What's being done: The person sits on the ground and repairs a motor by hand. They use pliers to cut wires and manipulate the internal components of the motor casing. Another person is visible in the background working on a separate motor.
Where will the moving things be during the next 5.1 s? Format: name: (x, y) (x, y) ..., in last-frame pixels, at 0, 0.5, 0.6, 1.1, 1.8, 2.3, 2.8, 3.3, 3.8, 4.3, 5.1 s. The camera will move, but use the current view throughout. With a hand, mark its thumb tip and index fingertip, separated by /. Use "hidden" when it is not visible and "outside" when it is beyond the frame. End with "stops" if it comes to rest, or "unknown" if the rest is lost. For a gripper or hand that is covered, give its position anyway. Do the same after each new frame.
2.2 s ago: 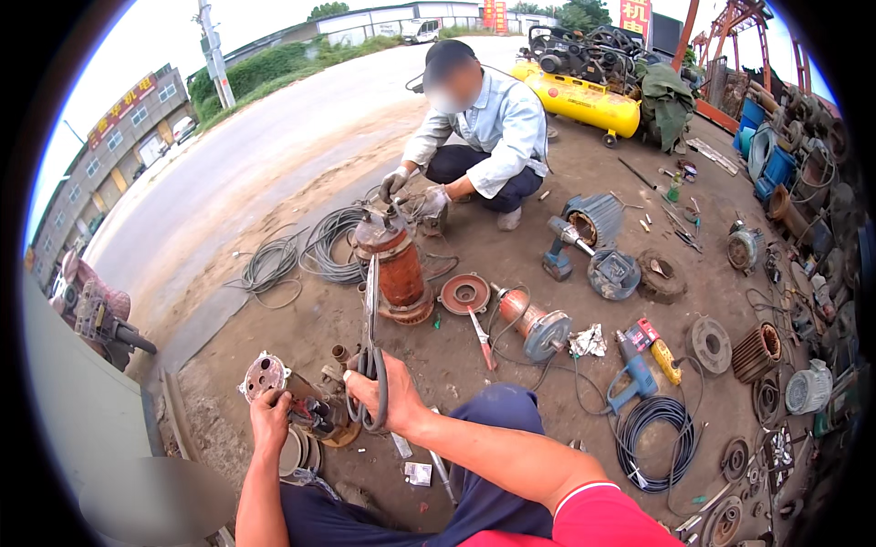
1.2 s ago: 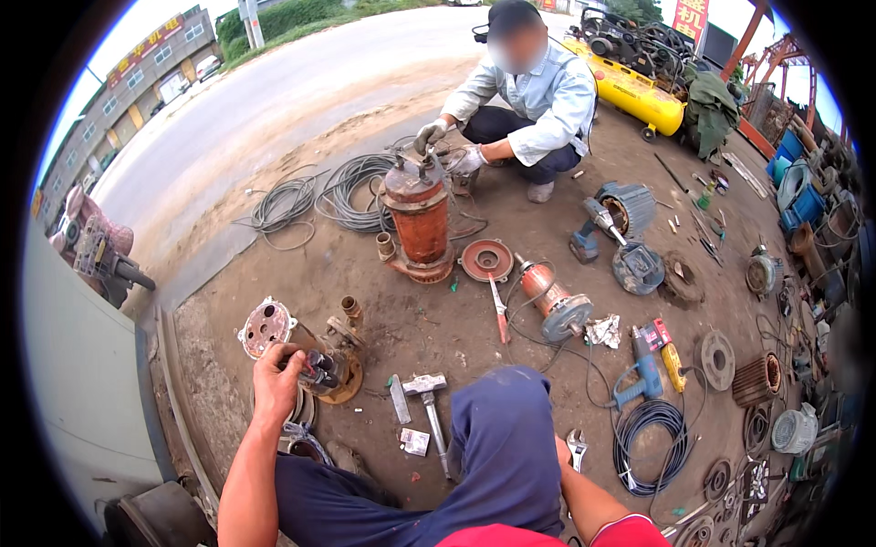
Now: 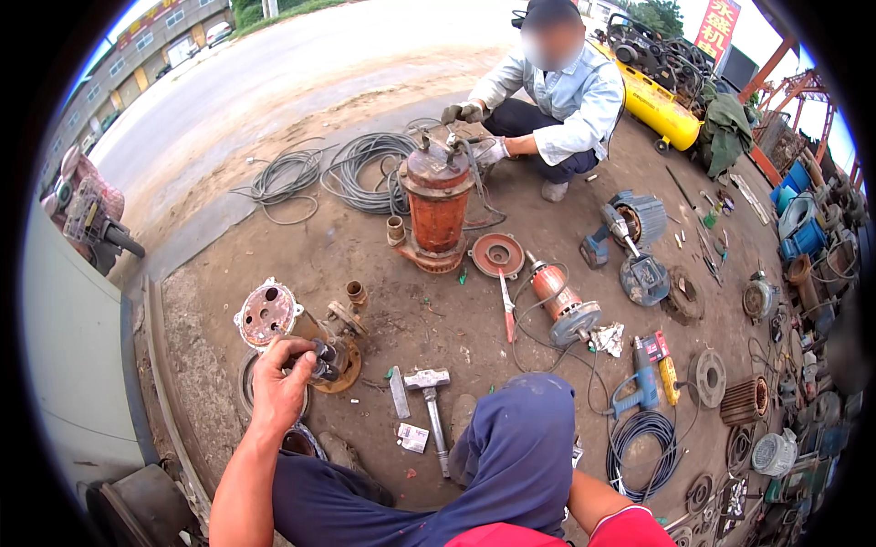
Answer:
left hand: (314, 358)/(314, 350) (313, 355)/(313, 348) (314, 356)/(313, 346) (340, 395)/(343, 371) (340, 391)/(351, 372) (342, 393)/(353, 373) (341, 393)/(352, 372) (340, 395)/(351, 374) (338, 393)/(348, 374) (349, 391)/(356, 374) (341, 402)/(344, 368)
right hand: (538, 441)/(545, 441) (499, 298)/(501, 284) (452, 299)/(451, 276) (357, 410)/(339, 392) (354, 412)/(343, 392) (359, 414)/(347, 395) (359, 414)/(346, 396) (357, 416)/(348, 398) (358, 414)/(346, 399) (368, 412)/(355, 394) (362, 419)/(333, 387)

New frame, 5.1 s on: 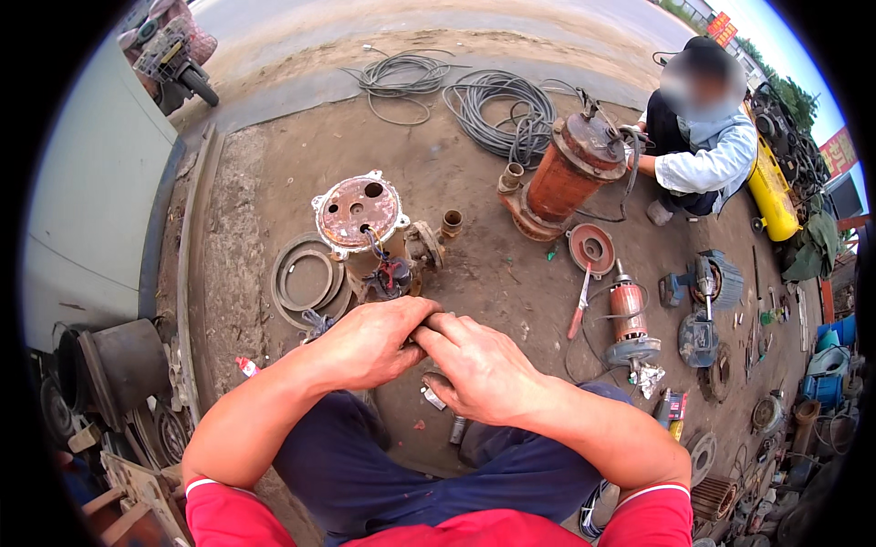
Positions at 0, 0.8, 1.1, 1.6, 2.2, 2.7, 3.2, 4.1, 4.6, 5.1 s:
left hand: (417, 350)/(436, 313) (401, 345)/(413, 306) (404, 338)/(418, 304) (404, 336)/(418, 304) (405, 344)/(417, 309) (400, 344)/(413, 309) (404, 344)/(414, 310) (374, 247)/(367, 239) (364, 287)/(366, 275) (386, 281)/(395, 268)
right hand: (436, 379)/(421, 333) (412, 364)/(403, 336) (416, 358)/(411, 336) (416, 363)/(410, 339) (420, 368)/(412, 342) (413, 367)/(405, 341) (417, 367)/(408, 342) (456, 333)/(461, 304) (433, 327)/(442, 302) (413, 303)/(419, 291)

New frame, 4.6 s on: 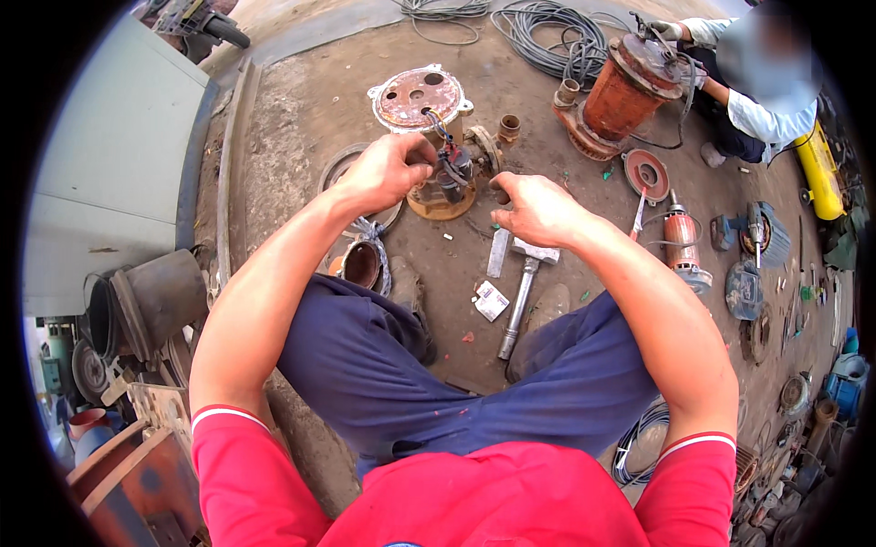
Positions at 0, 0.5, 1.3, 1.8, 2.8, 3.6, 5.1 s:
black cylindrical capacitor with wires: (457, 170) (456, 170) (468, 173) (463, 175) (452, 181) (481, 147) (498, 187)
left hand: (425, 171)/(426, 161) (449, 165)/(457, 155) (472, 162)/(471, 145) (476, 157)/(471, 146) (459, 155)/(451, 144) (430, 101)/(428, 98) (486, 180)/(490, 179)
right hand: (497, 214)/(506, 192) (475, 193)/(481, 184) (478, 158)/(483, 155) (487, 151)/(483, 148) (522, 158)/(518, 150) (499, 110)/(499, 116) (495, 197)/(502, 174)

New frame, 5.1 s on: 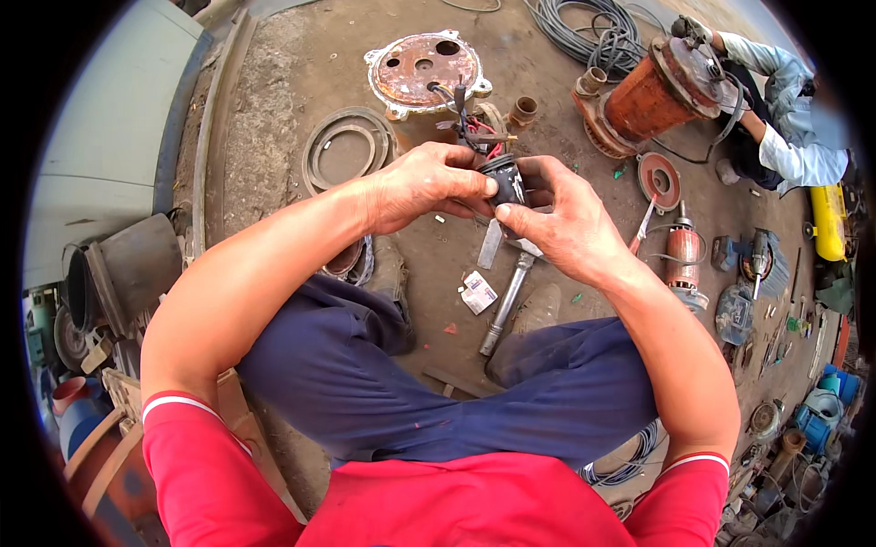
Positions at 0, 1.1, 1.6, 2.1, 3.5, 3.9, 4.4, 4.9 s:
black cylindrical capacitor with wires: (505, 186) (513, 188) (513, 186) (509, 184) (515, 204) (505, 220) (501, 190) (488, 185)
left hand: (496, 185)/(498, 177) (483, 184)/(493, 161) (488, 193)/(499, 158) (482, 201)/(499, 159) (489, 148)/(481, 187) (463, 179)/(464, 173) (448, 150)/(428, 138) (455, 157)/(457, 138)
right hand: (503, 207)/(514, 176) (511, 210)/(516, 170) (519, 205)/(511, 171) (517, 207)/(508, 166) (525, 184)/(505, 185) (507, 223)/(504, 198) (503, 212)/(501, 174) (501, 212)/(502, 173)

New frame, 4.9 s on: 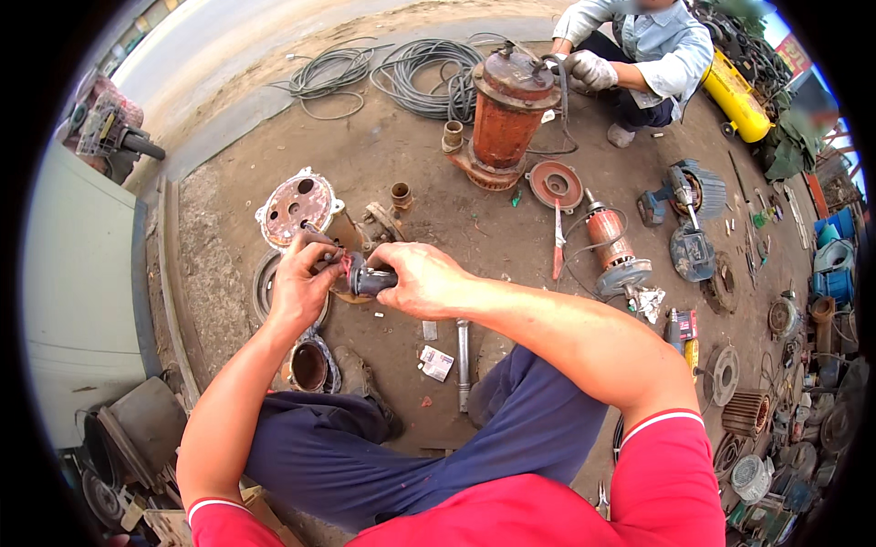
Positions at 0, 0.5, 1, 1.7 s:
black cylindrical capacitor with wires: (372, 279) (383, 295) (347, 271) (354, 276)
right hand: (386, 296)/(378, 266) (389, 282)/(385, 255) (353, 250)/(355, 244) (365, 260)/(363, 252)

